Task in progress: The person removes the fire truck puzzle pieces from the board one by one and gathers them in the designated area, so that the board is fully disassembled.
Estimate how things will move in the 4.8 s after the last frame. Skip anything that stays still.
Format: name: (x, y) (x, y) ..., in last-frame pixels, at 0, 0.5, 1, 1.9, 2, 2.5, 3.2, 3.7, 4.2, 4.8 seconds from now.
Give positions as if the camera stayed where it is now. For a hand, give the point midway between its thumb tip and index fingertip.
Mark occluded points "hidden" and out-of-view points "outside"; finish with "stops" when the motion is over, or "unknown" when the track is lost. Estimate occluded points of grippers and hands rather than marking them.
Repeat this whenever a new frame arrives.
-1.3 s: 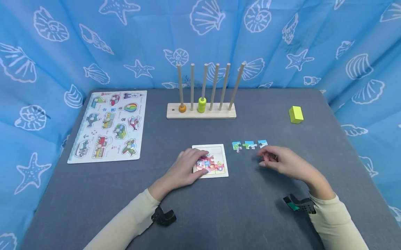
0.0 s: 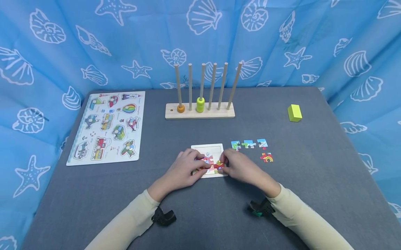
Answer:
red and yellow corner puzzle piece with wheel: (219, 166) (217, 164) (236, 164) (274, 173) stops
right hand: (225, 167) (223, 165) (243, 164) (280, 171) (279, 171) (278, 172) (243, 160) (216, 159) (215, 157) (213, 157)

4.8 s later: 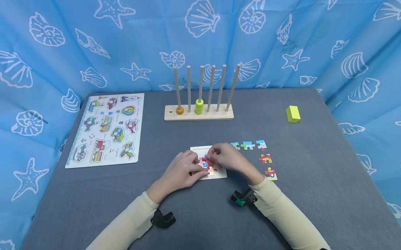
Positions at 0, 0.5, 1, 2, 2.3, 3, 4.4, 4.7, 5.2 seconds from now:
red and blue center puzzle piece: (207, 161) (208, 160) (246, 144) (252, 160) stops
right hand: (212, 158) (213, 157) (251, 142) (257, 158) (255, 161) (255, 161) (215, 170) (216, 169) (216, 166)

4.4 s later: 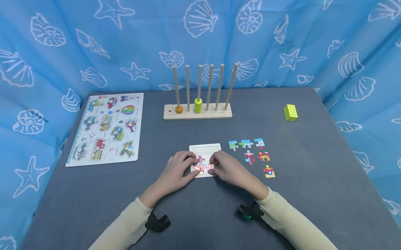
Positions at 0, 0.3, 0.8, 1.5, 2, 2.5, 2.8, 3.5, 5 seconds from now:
red edge puzzle piece with blue wheel: (207, 168) (206, 168) (208, 167) (252, 170) stops
right hand: (214, 168) (214, 167) (215, 163) (260, 167) (261, 170) (258, 173) (255, 172) (206, 160) (204, 156)

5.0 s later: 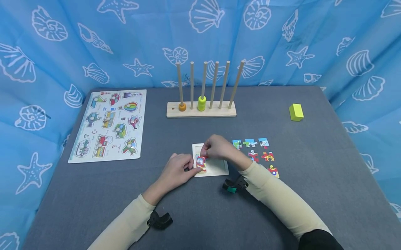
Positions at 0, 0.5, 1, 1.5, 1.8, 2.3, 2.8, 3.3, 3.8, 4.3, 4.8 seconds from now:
puzzle piece with pink truck cab: (201, 160) (201, 160) (231, 150) (240, 158) stops
left hand: (199, 169) (199, 170) (200, 170) (202, 169) (202, 169) (202, 169) (202, 169) (202, 169) (204, 164) (202, 161) unknown
right hand: (207, 155) (206, 156) (235, 146) (245, 154) (246, 154) (246, 159) (247, 158) (244, 155) (219, 166) (207, 168) (207, 166)

